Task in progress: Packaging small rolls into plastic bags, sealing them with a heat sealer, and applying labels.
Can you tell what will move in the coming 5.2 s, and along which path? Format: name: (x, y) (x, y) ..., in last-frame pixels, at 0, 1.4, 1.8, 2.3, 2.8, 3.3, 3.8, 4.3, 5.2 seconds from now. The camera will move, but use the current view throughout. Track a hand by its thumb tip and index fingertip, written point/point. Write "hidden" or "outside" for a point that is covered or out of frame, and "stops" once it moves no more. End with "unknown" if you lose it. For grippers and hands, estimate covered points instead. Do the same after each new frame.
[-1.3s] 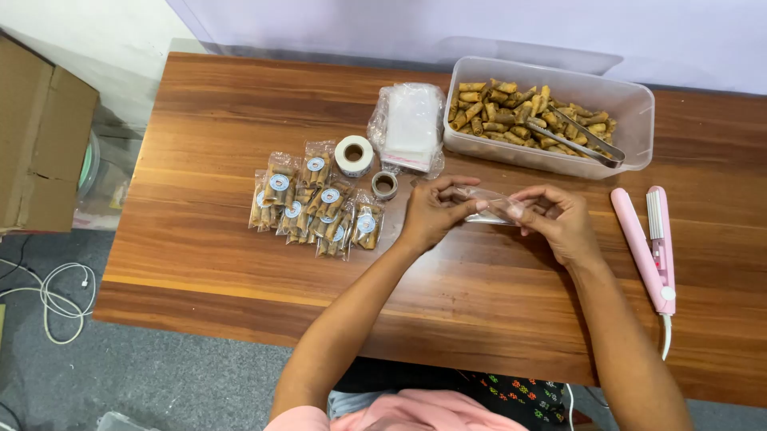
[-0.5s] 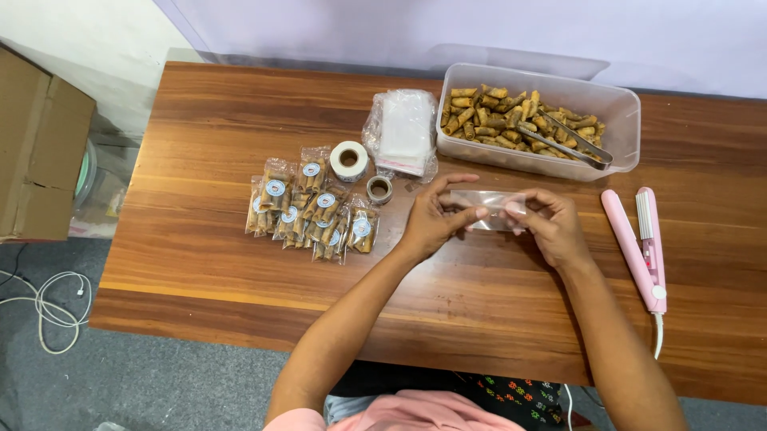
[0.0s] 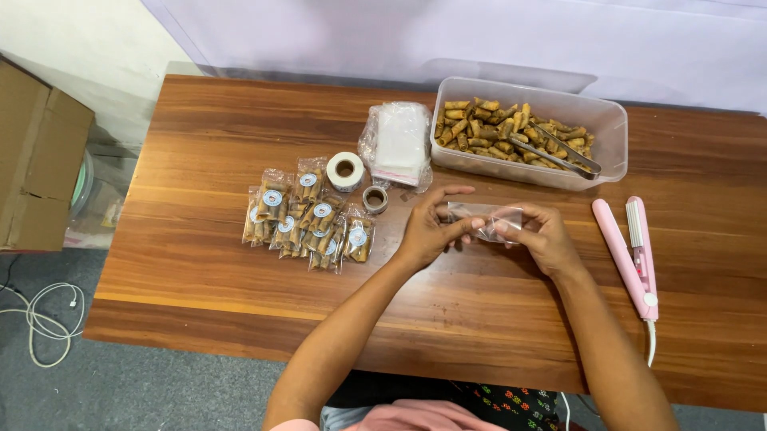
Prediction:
left hand: (481, 224)/(471, 188) (482, 224)/(477, 188) (478, 226)/(471, 185) (479, 226)/(460, 183) (478, 227)/(463, 183) (480, 227)/(466, 186) (480, 230)/(469, 188) (481, 232)/(477, 190) (494, 240)/(498, 234)
right hand: (492, 223)/(493, 211) (499, 222)/(504, 206) (501, 218)/(502, 204) (513, 214)/(502, 204) (508, 215)/(505, 201) (505, 221)/(501, 205) (498, 225)/(497, 209) (497, 225)/(501, 210) (494, 238)/(491, 225)

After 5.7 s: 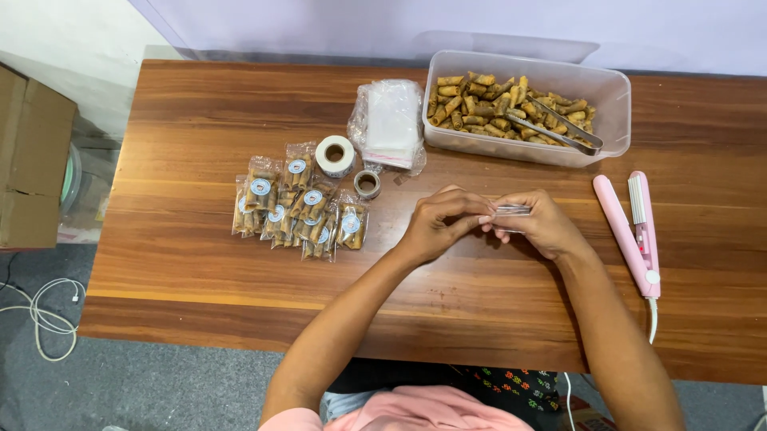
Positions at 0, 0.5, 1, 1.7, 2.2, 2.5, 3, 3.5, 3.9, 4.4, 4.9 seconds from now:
small clear plastic bag: (499, 212) (486, 193) (475, 170) (474, 164) (471, 165) (473, 164) (471, 163) (471, 157) (479, 163) (477, 173) (475, 182)
metal tongs: (558, 127) (558, 127) (558, 127) (558, 127) (558, 121) (558, 116) (568, 128) (587, 157) (587, 164) (573, 170) (579, 173)
small fried roll: hidden hidden hidden hidden hidden hidden (510, 107) (512, 142) (511, 153) (504, 169) (512, 203)
left hand: (492, 219)/(497, 213) (478, 198)/(477, 192) (470, 175)/(469, 168) (468, 169)/(467, 163) (463, 169)/(462, 163) (465, 169)/(464, 162) (464, 165)/(460, 157) (461, 167)/(458, 159) (471, 173)/(471, 166) (474, 187)/(448, 137) (473, 187)/(453, 141)
right hand: (487, 221)/(486, 215) (507, 189)/(492, 194) (575, 156)/(617, 147) (569, 144)/(589, 137) (562, 133)/(579, 124) (566, 122)/(581, 110) (580, 133)/(592, 127) (611, 156)/(617, 151) (611, 164)/(617, 157) (593, 169)/(597, 164) (599, 172)/(606, 165)

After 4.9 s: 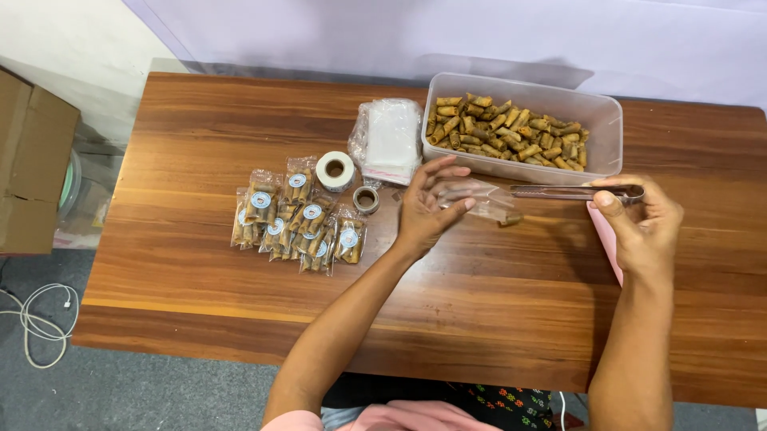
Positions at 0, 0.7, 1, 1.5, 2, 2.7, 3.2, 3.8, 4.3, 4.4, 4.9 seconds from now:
small clear plastic bag: (475, 199) (483, 192) (484, 191) (479, 191) (472, 184) (470, 184) (475, 184) (484, 191) (487, 197) (488, 201) (492, 197)
metal tongs: (575, 193) (602, 211) (591, 209) (584, 202) (572, 167) (559, 154) stops
small fried roll: (511, 220) (544, 212) (544, 209) (523, 201) hidden hidden hidden hidden hidden hidden hidden
left hand: (473, 203)/(453, 158) (476, 194)/(475, 184) (473, 194)/(473, 179) (475, 197)/(470, 179) (468, 189)/(467, 178) (468, 187)/(462, 176) (474, 193)/(468, 179) (485, 204)/(481, 186) (490, 206)/(485, 186) (487, 204)/(484, 188) (480, 199)/(479, 189)
right hand: (595, 192)/(601, 186) (616, 200)/(628, 197) (598, 202)/(602, 199) (599, 192)/(604, 193) (595, 168)/(599, 167) (561, 172)/(610, 142) (492, 196)/(493, 183) (496, 203)/(499, 201) (490, 198)/(494, 187) stops

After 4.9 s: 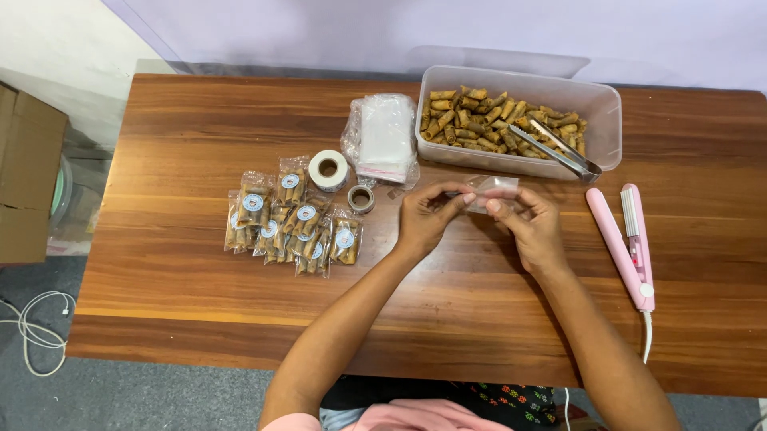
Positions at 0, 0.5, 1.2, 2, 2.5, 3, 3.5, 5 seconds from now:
right hand: (484, 198)/(488, 184) (488, 201)/(494, 191) (491, 200)/(519, 183) (492, 198)/(488, 193) (491, 198)/(487, 189) (491, 195)/(485, 188) (491, 203)/(484, 195) (508, 195)/(512, 178)

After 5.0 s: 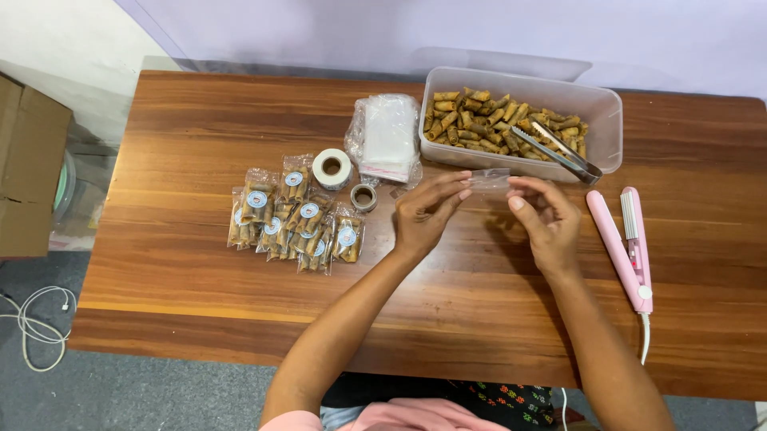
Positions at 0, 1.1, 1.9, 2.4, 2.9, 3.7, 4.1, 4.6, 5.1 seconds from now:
small clear plastic bag: (482, 182) (474, 175) (473, 177) (465, 171) (466, 167) (464, 175) (464, 176) (473, 178) (478, 184)
metal tongs: (558, 151) (585, 159) (563, 126) (581, 147) (552, 161) (527, 174) (524, 178) (511, 182) (511, 185)
small fried roll: hidden hidden hidden (518, 135) (492, 151) (460, 176) (460, 178) (451, 182) (453, 190)
left hand: (474, 189)/(473, 185) (464, 183)/(466, 177) (464, 185)/(465, 180) (452, 181)/(451, 172) (455, 176)/(453, 167) (448, 176)/(440, 157) (439, 175)/(429, 145) (454, 190)/(399, 133) (445, 186)/(430, 140)
right hand: (510, 195)/(514, 178) (585, 166)/(606, 154) (573, 127)/(588, 123) (611, 153)/(614, 154) (584, 169)/(585, 166) (561, 175)/(568, 166) (546, 181)/(554, 171) (534, 180)/(540, 171) (531, 182)/(539, 171)

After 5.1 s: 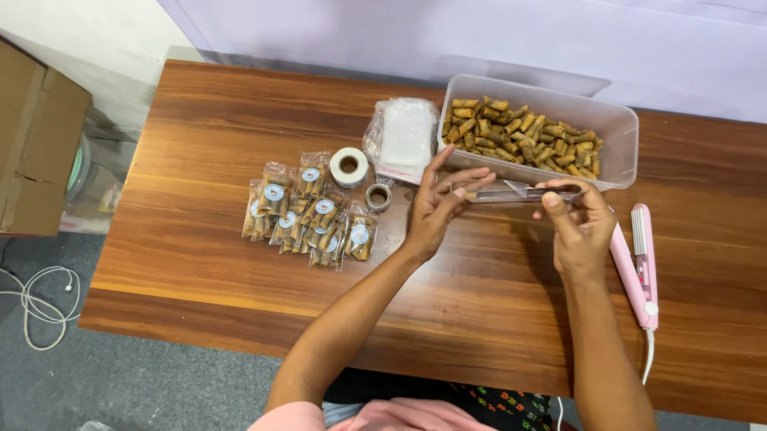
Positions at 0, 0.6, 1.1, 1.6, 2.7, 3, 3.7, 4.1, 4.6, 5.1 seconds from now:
small clear plastic bag: (496, 190) (497, 193) (496, 191) (495, 187) (488, 179) (485, 177) (492, 180) (488, 177) (482, 173) (488, 182)
metal tongs: (527, 194) (531, 193) (551, 188) (538, 190) (578, 183) (609, 165) (569, 154) (580, 159) (602, 174) (585, 182)
small fried roll: (470, 195) (475, 197) (473, 192) (471, 197) hidden hidden hidden hidden (459, 179) (465, 185)
small fried roll: hidden hidden hidden hidden hidden hidden (524, 134) (527, 137) (534, 159) (516, 175)
left hand: (463, 190)/(450, 144) (472, 189)/(484, 167) (470, 190)/(480, 180) (466, 188)/(473, 178) (476, 186)/(474, 176) (473, 183)/(471, 174) (480, 186)/(478, 177) (472, 182)/(470, 174) (467, 182)/(463, 169) (476, 195)/(473, 173)
right hand: (548, 192)/(556, 182) (556, 190)/(563, 183) (582, 188)/(590, 179) (564, 190)/(571, 184) (615, 182)/(619, 171) (641, 174)/(649, 169) (585, 158)/(596, 154) (602, 164)/(613, 161) (635, 174)/(641, 177) (614, 179)/(621, 178)

